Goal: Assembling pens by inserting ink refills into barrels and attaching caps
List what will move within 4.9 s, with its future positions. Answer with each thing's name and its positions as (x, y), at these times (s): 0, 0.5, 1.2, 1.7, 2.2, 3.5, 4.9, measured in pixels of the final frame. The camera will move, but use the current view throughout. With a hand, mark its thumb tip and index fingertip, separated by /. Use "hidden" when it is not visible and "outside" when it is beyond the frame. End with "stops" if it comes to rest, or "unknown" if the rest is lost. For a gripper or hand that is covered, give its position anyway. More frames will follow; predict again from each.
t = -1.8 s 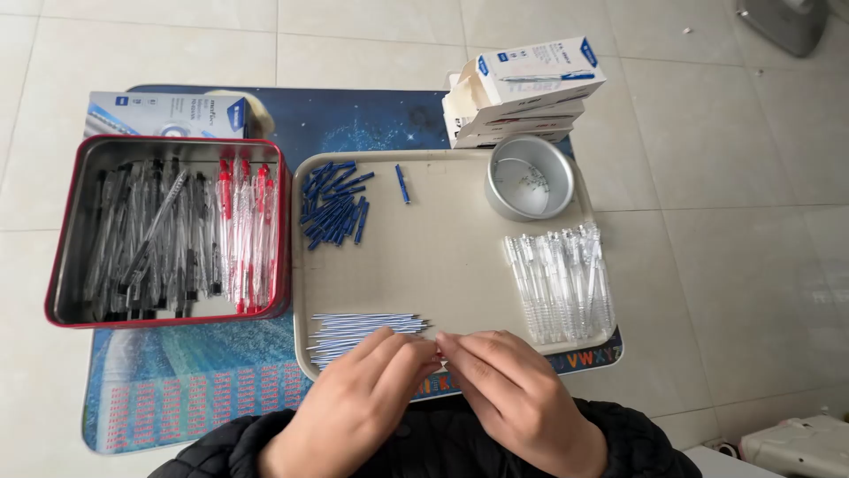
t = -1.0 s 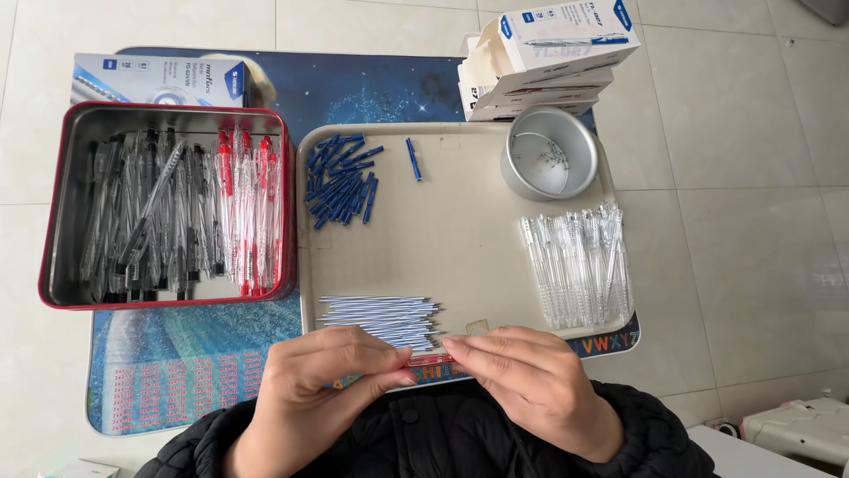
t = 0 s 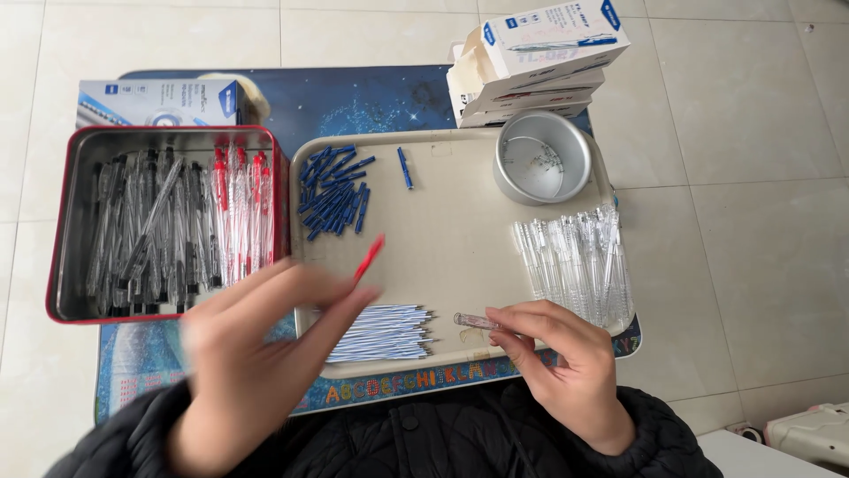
red pen cap: (370, 258) (400, 160) (405, 165) stops
clear pen barrel: (491, 325) (501, 331) (475, 317) (507, 332) (434, 315) (566, 175) hidden
red ink refill: hidden hidden (420, 324) (407, 320) (355, 268) (371, 300) (376, 301)
left hand: (370, 292)/(349, 307) (414, 196)/(418, 177) (386, 343)/(406, 343) (351, 341)/(371, 347) (316, 295)/(328, 281) (318, 325)/(352, 290) (252, 306)/(269, 267)
right hand: (492, 335)/(489, 316) (497, 333)/(495, 318) (497, 326)/(474, 315) (459, 323)/(438, 296) (432, 318)/(417, 313) (567, 188)/(547, 173) (549, 275)/(560, 269)

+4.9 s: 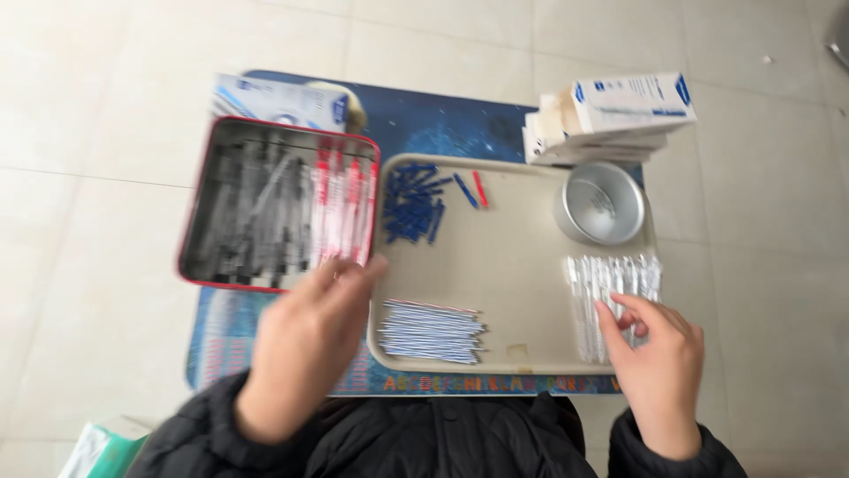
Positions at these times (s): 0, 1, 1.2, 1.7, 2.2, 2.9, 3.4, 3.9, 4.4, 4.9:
red pen cap: hidden (410, 339) (484, 351) (535, 339) (525, 345) (512, 339) (520, 339) (503, 330) (490, 221) (497, 196)
clear pen barrel: hidden (487, 315) (531, 333) (563, 344) (550, 355) (533, 347) (543, 349) (529, 339) (556, 328) (576, 329)
left hand: (360, 293)/(382, 263) (458, 337)/(448, 331) (499, 357)/(490, 345) (517, 357)/(515, 343) (487, 356)/(491, 339) (485, 350)/(473, 344) (480, 357)/(485, 336) (470, 330)/(463, 338) (477, 250)/(463, 256) (478, 206)/(469, 206)
right hand: (602, 309)/(613, 305) (517, 354)/(545, 328) (545, 352)/(619, 341) (550, 366)/(603, 342) (531, 369)/(527, 331) (525, 352)/(527, 330) (522, 351)/(535, 323) (529, 342)/(530, 331) (551, 336)/(547, 317) (565, 335)/(563, 316)

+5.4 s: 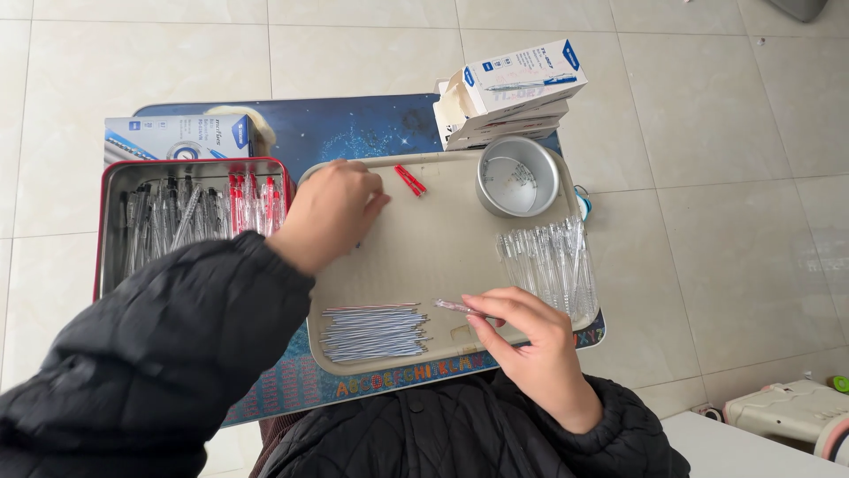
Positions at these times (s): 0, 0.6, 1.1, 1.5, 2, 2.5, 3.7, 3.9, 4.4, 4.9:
clear pen barrel: (472, 312) (461, 311) (506, 296) (536, 262) (562, 229) hidden hidden hidden hidden hidden
red ink refill: hidden (419, 319) (412, 310) (404, 295) (372, 290) (376, 304) stops
clear pen barrel: hidden hidden hidden hidden hidden hidden (237, 222) (361, 278) (430, 370) (470, 366)
left hand: (383, 197)/(369, 204) (399, 328)/(415, 331) (377, 321)/(393, 325) (370, 313)/(378, 309) (345, 313)/(355, 291) (341, 329)/(353, 303) (235, 260)/(216, 279) (309, 320)/(326, 299) (400, 393)/(395, 374) (371, 387)/(372, 369)
right hand: (471, 317)/(463, 303) (466, 315)/(449, 314) (499, 302)/(491, 279) (503, 249)/(500, 260) (553, 222)/(543, 239) (525, 275)/(530, 280) (513, 279)/(520, 278) (486, 317)/(499, 302) (445, 362)/(428, 337) (466, 378)/(480, 336)

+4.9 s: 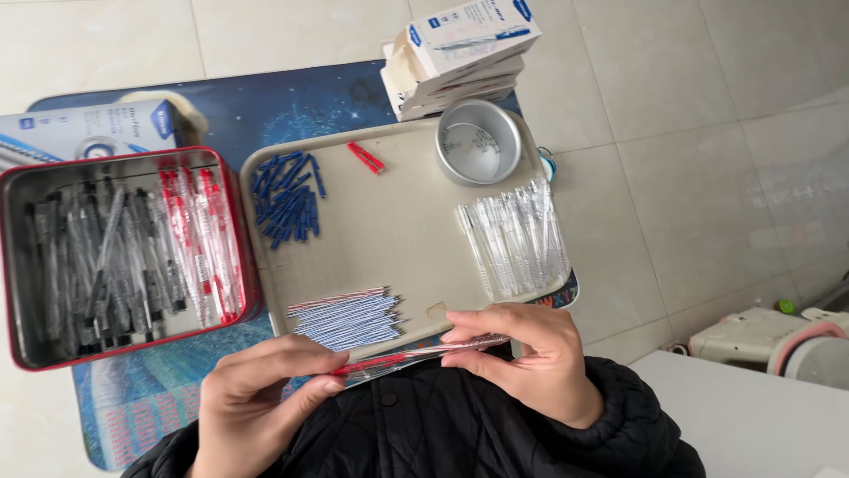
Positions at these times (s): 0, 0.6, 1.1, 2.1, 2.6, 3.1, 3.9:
red pen cap: (371, 364) (387, 366) (386, 376) (383, 372) (384, 376) (366, 365) (350, 156)
clear pen barrel: (444, 349) (420, 359) (416, 369) (417, 363) (413, 367) (409, 355) (475, 281)
left hand: (342, 386)/(342, 367) (375, 389)/(366, 381) (371, 403)/(373, 387) (372, 395)/(368, 373) (380, 403)/(375, 382) (349, 362)/(320, 402) (389, 197)/(355, 197)
right hand: (442, 362)/(452, 318) (412, 372)/(403, 337) (411, 382)/(400, 352) (423, 364)/(401, 346) (421, 371)/(398, 356) (426, 352)/(407, 338) (477, 283)/(465, 270)

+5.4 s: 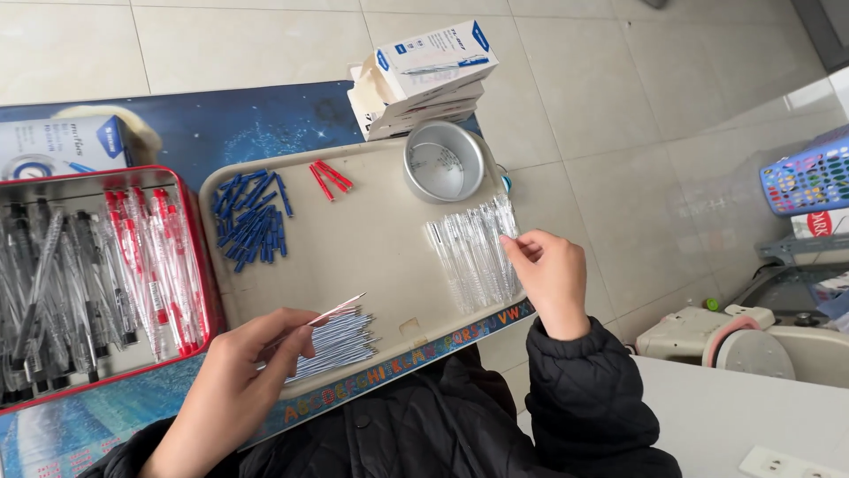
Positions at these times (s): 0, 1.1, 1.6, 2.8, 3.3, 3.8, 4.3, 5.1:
red pen cap: hidden hidden hidden (343, 332) (339, 357) (340, 349) (342, 348) (310, 256)
clear pen barrel: hidden hidden (169, 267) (378, 329) (372, 346) (376, 341) (376, 338) (414, 300)
left hand: (306, 334)/(327, 334) (282, 350)/(309, 317) (197, 287)/(161, 314) (366, 367)/(340, 330) (323, 375)/(321, 356) (317, 357)/(317, 354) (315, 352)/(313, 357) (304, 284)/(304, 289)
right hand: (503, 239)/(514, 260) (420, 300)/(420, 298) (413, 316)/(411, 313) (372, 337)/(354, 326) (375, 352)/(363, 338) (380, 342)/(365, 332) (374, 344)/(363, 335) (418, 306)/(407, 294)

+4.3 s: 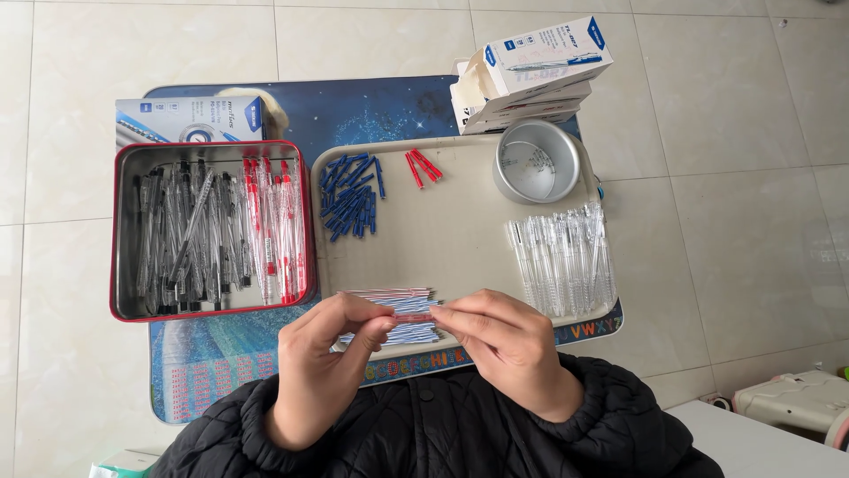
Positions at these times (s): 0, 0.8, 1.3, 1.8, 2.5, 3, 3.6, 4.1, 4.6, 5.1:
red pen cap: (411, 319) (393, 230) (394, 176) stops
clear pen barrel: (443, 316) (485, 288) (486, 283) (490, 264) (523, 259) (489, 335) (564, 173) (569, 244) hidden hidden
red ink refill: hidden hidden hidden (426, 280) (436, 283) (427, 319) (383, 269) (388, 284) stops
left hand: (387, 318)/(384, 322) (384, 255)/(384, 260) (458, 238)/(436, 258) (399, 298)/(420, 308) (401, 296)/(422, 300) (425, 329)/(435, 330) (362, 287)/(372, 271) (395, 298)/(387, 280) (385, 306)/(375, 281) (293, 241)/(272, 256)
right hand: (441, 322)/(432, 310) (488, 295)/(478, 281) (505, 280)/(476, 279) (487, 256)/(467, 267) (512, 249)/(486, 269) (460, 330)/(454, 320) (562, 167)/(545, 162) (561, 257)/(569, 268) (560, 257)/(570, 255) (479, 301)/(481, 297)

